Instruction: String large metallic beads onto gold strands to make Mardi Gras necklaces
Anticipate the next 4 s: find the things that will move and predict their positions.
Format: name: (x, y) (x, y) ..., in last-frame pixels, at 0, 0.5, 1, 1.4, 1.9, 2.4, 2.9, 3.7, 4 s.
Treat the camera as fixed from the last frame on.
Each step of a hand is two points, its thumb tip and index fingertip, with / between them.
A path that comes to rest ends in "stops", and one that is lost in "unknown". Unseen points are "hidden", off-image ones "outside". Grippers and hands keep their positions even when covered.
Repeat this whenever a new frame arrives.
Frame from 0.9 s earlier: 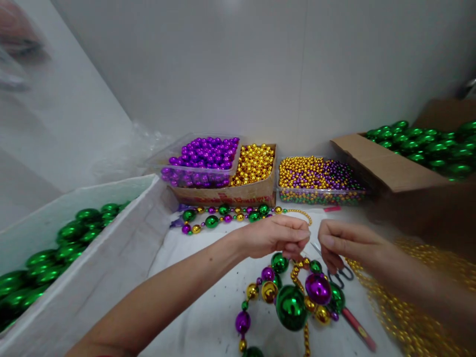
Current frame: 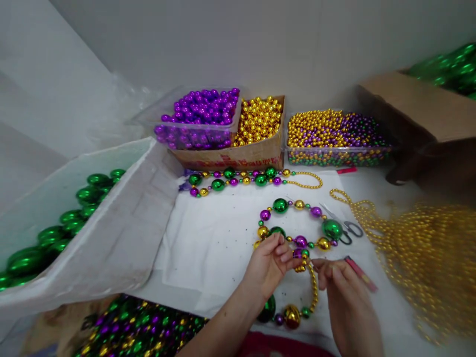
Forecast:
green, purple and gold bead necklace: (295, 256) (299, 247) hidden (177, 148) (287, 216) (292, 228) (296, 241) (259, 237) (274, 224)
left hand: (284, 235)/(282, 244) (294, 254)/(292, 272) unknown
right hand: (333, 269)/(329, 283) (322, 262)/(326, 267) (272, 117)/(285, 148) (231, 58)/(244, 91) (325, 198)/(328, 212) (323, 241)/(322, 261) (336, 252)/(331, 260) (255, 264)/(253, 247) (305, 226)/(307, 221)

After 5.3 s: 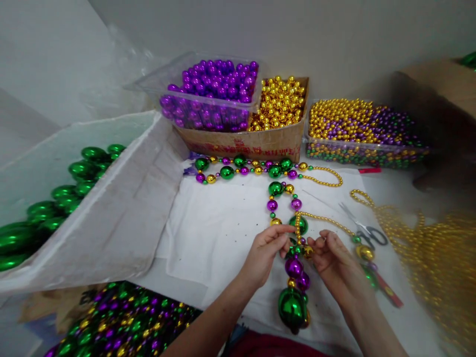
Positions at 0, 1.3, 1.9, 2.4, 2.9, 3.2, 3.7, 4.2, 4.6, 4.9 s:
green, purple and gold bead necklace: (296, 256) (310, 264) (316, 261) (319, 260) (321, 264) (321, 265) stops
left hand: (289, 236)/(295, 231) (318, 243)/(306, 212) (326, 246)/(324, 251) (328, 241)/(325, 247) (334, 247)/(327, 255) (331, 245)/(326, 254) (332, 250)/(326, 237) (340, 258)/(334, 261) (330, 238)/(325, 248) (326, 232)/(324, 241)
right hand: (327, 234)/(323, 236) (323, 245)/(316, 245) (340, 242)/(338, 245) (334, 249)/(325, 239) (334, 253)/(327, 247) (334, 254)/(328, 247) (339, 253)/(330, 257) (340, 250)/(340, 261) (343, 262)/(327, 258) (336, 256)/(334, 267)

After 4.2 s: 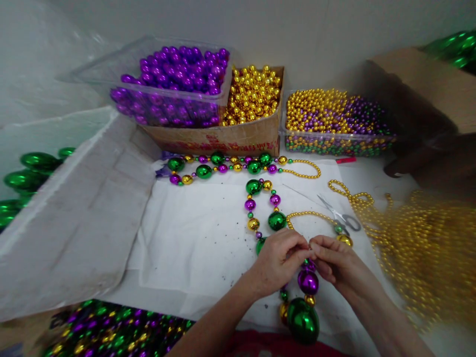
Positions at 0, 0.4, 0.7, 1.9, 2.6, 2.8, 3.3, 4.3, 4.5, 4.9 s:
left hand: (312, 253)/(307, 256) (303, 234)/(300, 244) (299, 228)/(298, 237) (315, 258)/(312, 247) (306, 238)/(300, 254) (306, 237)/(299, 252) (311, 242)/(299, 257) (317, 250)/(307, 267) (319, 251)/(308, 269) (302, 235)/(293, 253)
right hand: (311, 245)/(313, 255) (315, 257)/(301, 253) (309, 251)/(308, 262) (313, 252)/(314, 259) (311, 250)/(309, 248) (315, 246)/(314, 246) (321, 246)/(320, 244) (339, 249)/(330, 245) (345, 242)/(341, 242) (325, 266)/(319, 267)

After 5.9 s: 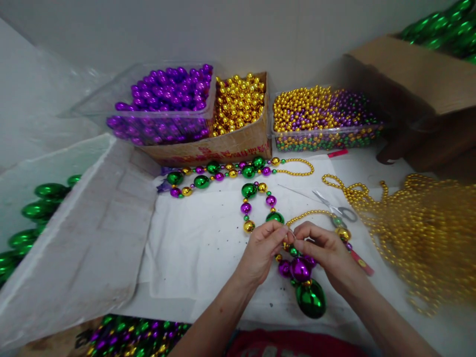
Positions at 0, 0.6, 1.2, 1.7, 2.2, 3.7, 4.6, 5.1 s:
left hand: (288, 228)/(288, 241) (288, 224)/(292, 234) (288, 222)/(292, 233) (273, 226)/(278, 233) (264, 224)/(266, 243) (296, 220)/(298, 230) (305, 229)/(301, 229) (313, 243)/(309, 242)
right hand: (294, 242)/(298, 247) (297, 233)/(295, 237) (281, 234)/(283, 226) (305, 227)/(307, 229) (333, 226)/(336, 232) (325, 234)/(329, 243) (312, 240)/(312, 250) (313, 233)/(313, 243)

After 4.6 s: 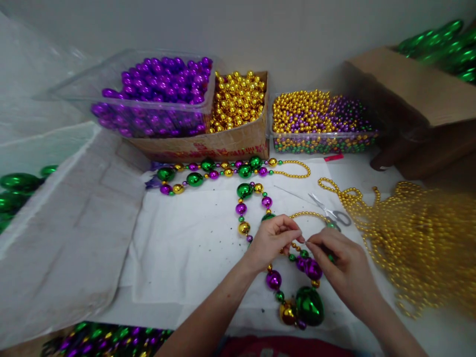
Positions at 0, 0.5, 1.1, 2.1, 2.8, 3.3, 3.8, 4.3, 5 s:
left hand: (303, 233)/(298, 233) (310, 248)/(306, 246) (309, 243)/(303, 254) (313, 246)/(310, 257) (307, 245)/(309, 255) (310, 238)/(312, 250) (300, 241)/(307, 240) (300, 241)/(304, 244) (304, 241)/(304, 241)
right hand: (310, 244)/(310, 255) (311, 237)/(311, 247) (314, 233)/(312, 240) (312, 238)/(312, 240) (310, 236)/(306, 243) (314, 240)/(310, 243) (305, 242)/(300, 238) (303, 240)/(308, 245) (319, 237)/(321, 244)

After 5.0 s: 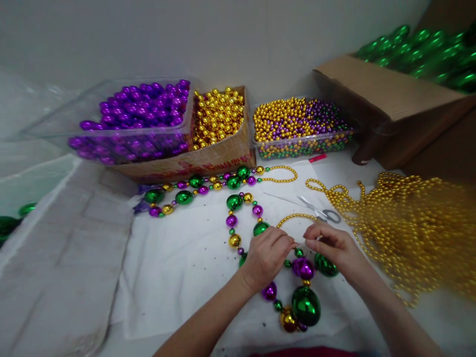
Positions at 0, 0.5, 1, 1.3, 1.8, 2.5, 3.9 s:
green, purple and gold bead necklace: (284, 264) (283, 265) (277, 267) (274, 269) (275, 272) (272, 270) (272, 254)
left hand: (294, 247)/(294, 247) (283, 257)/(282, 268) (271, 244)/(269, 255) (260, 245)/(259, 257) (265, 252)/(262, 266) (274, 250)/(272, 260) (290, 243)/(293, 236)
right hand: (307, 241)/(311, 247) (323, 229)/(324, 234) (319, 237)/(325, 248) (298, 265)/(305, 277) (299, 238)/(307, 255) (298, 245)/(302, 261) (294, 235)/(297, 240)

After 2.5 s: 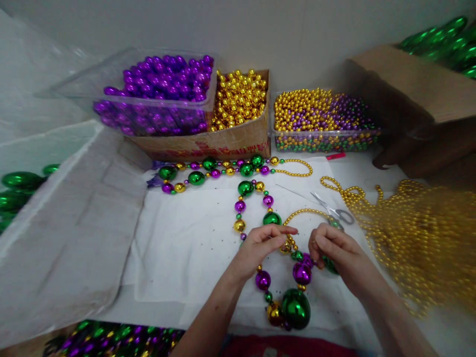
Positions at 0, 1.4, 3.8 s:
green, purple and gold bead necklace: (286, 258) (287, 243) (222, 214)
black-handled scissors: (334, 212) (334, 212) (376, 223)
left hand: (288, 240)/(285, 249) (306, 234)/(310, 229) (327, 146)/(314, 146)
right hand: (316, 238)/(318, 254) (312, 228)/(314, 233) (377, 231)/(364, 218)

